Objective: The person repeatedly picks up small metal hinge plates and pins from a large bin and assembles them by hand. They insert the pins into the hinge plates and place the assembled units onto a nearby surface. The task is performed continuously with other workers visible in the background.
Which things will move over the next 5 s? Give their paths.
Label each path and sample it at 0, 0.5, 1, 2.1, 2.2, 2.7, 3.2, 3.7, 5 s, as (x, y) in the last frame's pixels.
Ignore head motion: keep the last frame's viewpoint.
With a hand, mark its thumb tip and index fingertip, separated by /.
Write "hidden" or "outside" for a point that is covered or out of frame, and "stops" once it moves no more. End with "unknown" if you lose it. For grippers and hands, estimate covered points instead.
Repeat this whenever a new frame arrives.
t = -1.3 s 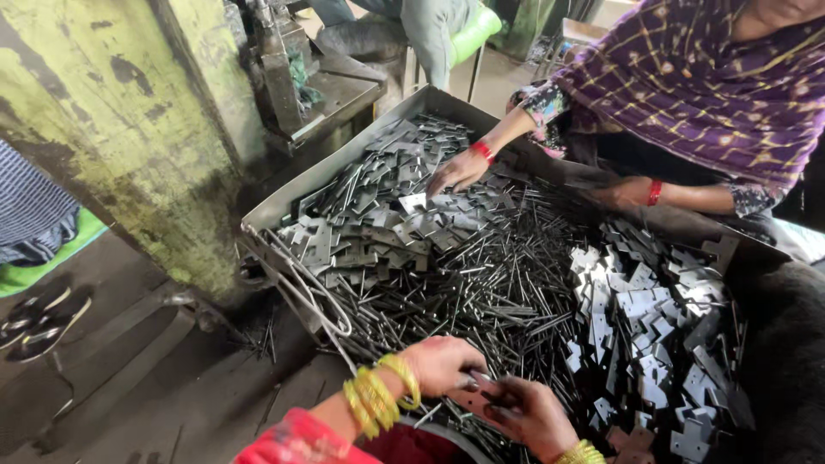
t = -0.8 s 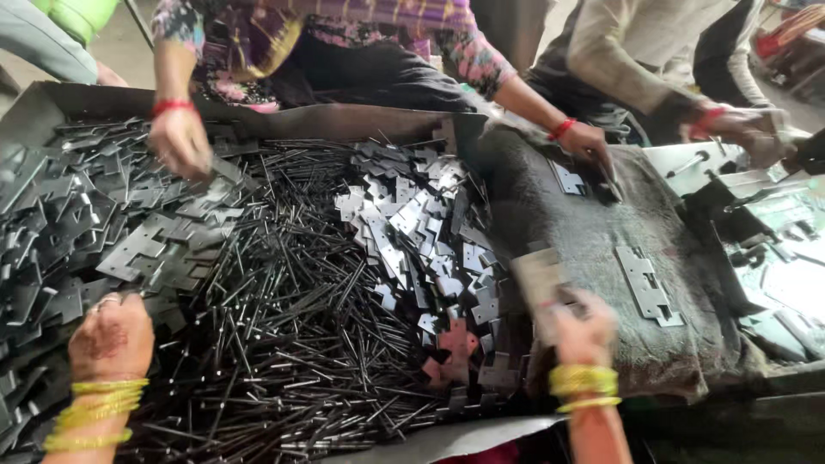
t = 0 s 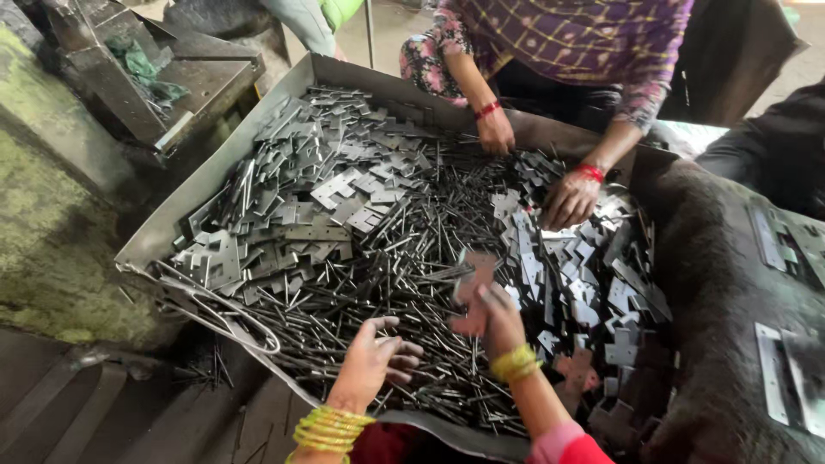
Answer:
notched steel hinge plate: (473, 289) (440, 276) (619, 392) (470, 330) (473, 315) hidden hidden hidden hidden
notched steel hinge plate: hidden hidden hidden (408, 314) (406, 312) (365, 318) (409, 328) (426, 327) hidden
shiny steel hinge plate: hidden hidden hidden hidden hidden hidden (469, 294) (495, 285) (486, 372)
left hand: (397, 338)/(398, 324) (395, 334)/(402, 324) (551, 314)/(534, 313) (391, 329)/(377, 301) (387, 327)/(374, 305) (349, 333)/(345, 328) (391, 332)/(390, 329) (408, 330)/(408, 316) (336, 208)/(330, 215)
right hand: (483, 293)/(476, 286) (456, 285)/(454, 276) (610, 382)/(613, 373) (470, 331)/(468, 326) (478, 317)/(482, 319) (491, 334)/(504, 334) (480, 295)/(476, 292) (488, 295)/(491, 291) (498, 387)/(499, 369)

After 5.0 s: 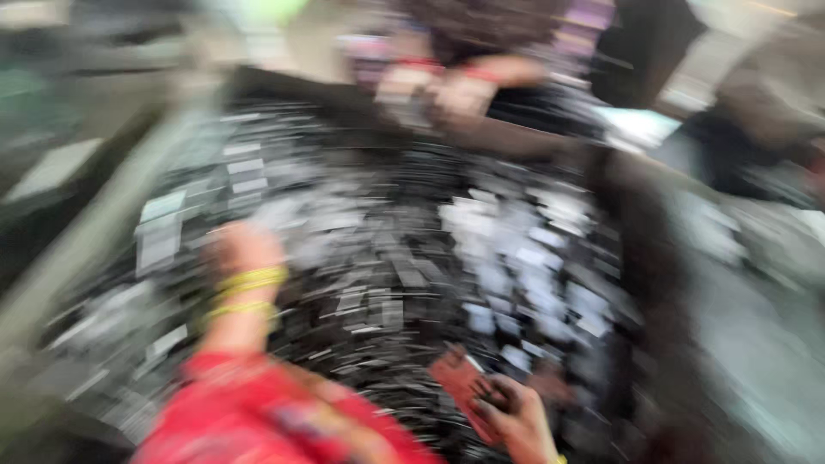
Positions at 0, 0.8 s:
shiny steel hinge plate: (464, 391) (494, 364)
left hand: (290, 240)/(285, 248) (423, 400)/(434, 387)
right hand: (477, 405)/(476, 385) (497, 421)/(498, 369)

